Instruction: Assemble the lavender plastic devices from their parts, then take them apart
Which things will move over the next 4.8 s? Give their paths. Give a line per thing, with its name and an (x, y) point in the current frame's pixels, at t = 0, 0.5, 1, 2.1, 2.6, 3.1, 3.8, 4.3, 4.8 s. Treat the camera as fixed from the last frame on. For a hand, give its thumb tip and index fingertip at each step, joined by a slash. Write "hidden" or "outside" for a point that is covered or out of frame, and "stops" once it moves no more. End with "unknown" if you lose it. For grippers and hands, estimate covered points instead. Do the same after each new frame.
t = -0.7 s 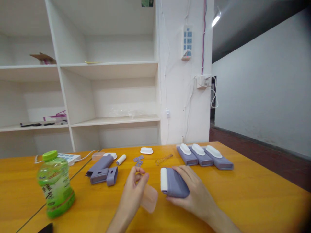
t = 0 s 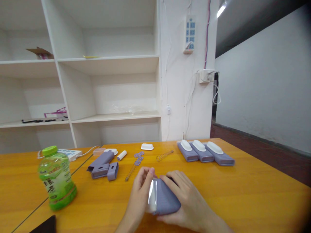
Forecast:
lavender device body with white roller: (164, 197) (165, 193) (167, 194) (167, 193) (166, 196) (161, 191) (182, 178) stops
translucent plastic cap: (152, 196) (153, 193) (154, 194) (155, 191) (153, 184) (150, 175) (168, 168) stops
long metal coil spring: (130, 174) (130, 174) (130, 174) (130, 174) (130, 174) (130, 174) (148, 176) (174, 184) (164, 199)
flat lavender slotted plate: (138, 162) (138, 162) (138, 162) (138, 162) (138, 162) (138, 162) (138, 162) (138, 162) (140, 199)
left hand: (156, 170)/(154, 175) (157, 174)/(157, 178) (158, 174)/(159, 181) unknown
right hand: (162, 219)/(160, 180) (163, 211)/(162, 177) (162, 212)/(162, 179) (162, 213)/(162, 177) (160, 214)/(160, 181) (165, 205)/(159, 178) (166, 189)/(155, 171) (177, 182)/(167, 175) (164, 205)/(166, 208)

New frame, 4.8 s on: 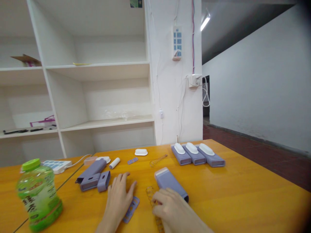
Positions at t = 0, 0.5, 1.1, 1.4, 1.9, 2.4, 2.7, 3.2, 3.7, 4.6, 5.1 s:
long metal coil spring: (155, 207) (152, 192) (149, 205) (148, 195) (154, 190) (155, 191) (156, 192) (157, 193) (158, 225) (163, 190) (163, 191)
flat lavender slotted plate: (131, 210) (132, 213) (140, 187) (147, 186) (153, 187) (153, 185) (154, 184) (151, 186) (149, 195) (149, 189) (149, 188)
left hand: (133, 181)/(132, 177) (130, 222)/(133, 204) (142, 187)/(144, 191) (147, 186)/(151, 184) (153, 190)/(159, 190) (153, 191)/(158, 185) (153, 191)/(157, 183) (153, 189)/(158, 187) (156, 189)/(158, 203) (154, 186)/(157, 193) (155, 187)/(156, 195)
right hand: (155, 214)/(156, 217) (160, 205)/(153, 185) (151, 212)/(145, 203) (150, 202)/(149, 202) (155, 192)/(155, 197) (154, 190)/(154, 197) (153, 187)/(153, 198) (152, 187)/(151, 193) (158, 202)/(149, 195) (152, 196)/(149, 185) (153, 193)/(154, 187)

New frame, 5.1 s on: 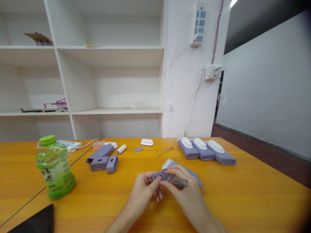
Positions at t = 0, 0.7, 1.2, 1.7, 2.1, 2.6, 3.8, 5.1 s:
long metal coil spring: (175, 180) (179, 192) (178, 197) (180, 200) (182, 198) (184, 194) (184, 201) (181, 207)
flat lavender slotted plate: (159, 176) (161, 177) (162, 180) (163, 180) (164, 181) (164, 179) (161, 176) (160, 179)
left hand: (166, 175)/(166, 183) (161, 173)/(162, 185) (161, 174)/(165, 186) (164, 175)/(170, 184) (165, 176)/(170, 184) (165, 176)/(169, 184) (160, 171)/(158, 176) (164, 175)/(160, 171)
right hand: (163, 181)/(164, 176) (165, 186)/(160, 180) (169, 188)/(159, 181) (170, 186)/(162, 185) (171, 186)/(162, 183) (166, 184)/(162, 177) (164, 185)/(161, 172) (168, 188)/(160, 178)

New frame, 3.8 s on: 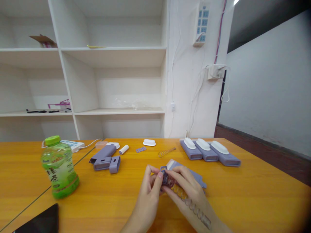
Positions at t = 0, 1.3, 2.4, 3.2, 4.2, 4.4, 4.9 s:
long metal coil spring: (189, 203) (186, 209) (194, 190) (196, 196) (195, 204) stops
left hand: (164, 172)/(161, 177) (169, 177)/(164, 172) (171, 178)/(168, 173) (167, 174)/(164, 173) (171, 180)/(169, 175) stops
right hand: (168, 187)/(164, 173) (172, 190)/(164, 179) (166, 179)/(169, 174) (167, 180)/(168, 176) (169, 183)/(172, 183) stops

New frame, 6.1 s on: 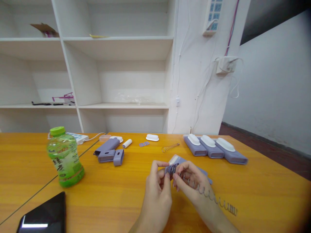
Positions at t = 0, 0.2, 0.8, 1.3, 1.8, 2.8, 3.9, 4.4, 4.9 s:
long metal coil spring: (207, 192) (207, 192) (209, 195) (210, 199) (208, 207) (202, 200) (201, 203) (193, 209) (206, 202)
right hand: (174, 173)/(179, 176) (174, 173)/(180, 175) (176, 173)/(181, 174) (175, 176)/(180, 178) (176, 181)/(177, 182) (181, 179)/(173, 169) (180, 182)/(172, 168) (180, 183)/(171, 170) (181, 185)/(175, 172)

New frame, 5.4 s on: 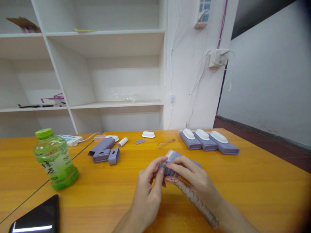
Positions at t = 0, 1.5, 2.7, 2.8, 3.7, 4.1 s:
long metal coil spring: (193, 197) (169, 168) (170, 166) (171, 167) (160, 178) (161, 180)
flat lavender slotted plate: (166, 170) (166, 183) (166, 184) (167, 185) (173, 213) (172, 215)
short lavender end cap with slot: (114, 157) (114, 157) (135, 158) (139, 159) (150, 155) (150, 157)
left hand: (165, 169)/(168, 161) (147, 164)/(150, 165) (137, 156)/(134, 159) (141, 159)/(138, 159) (148, 149)/(150, 150) (149, 151)/(151, 152)
right hand: (172, 177)/(166, 168) (166, 172)/(167, 174) (166, 171)/(165, 170) (166, 171)/(165, 166) (158, 180)/(161, 193) (157, 181)/(159, 194)

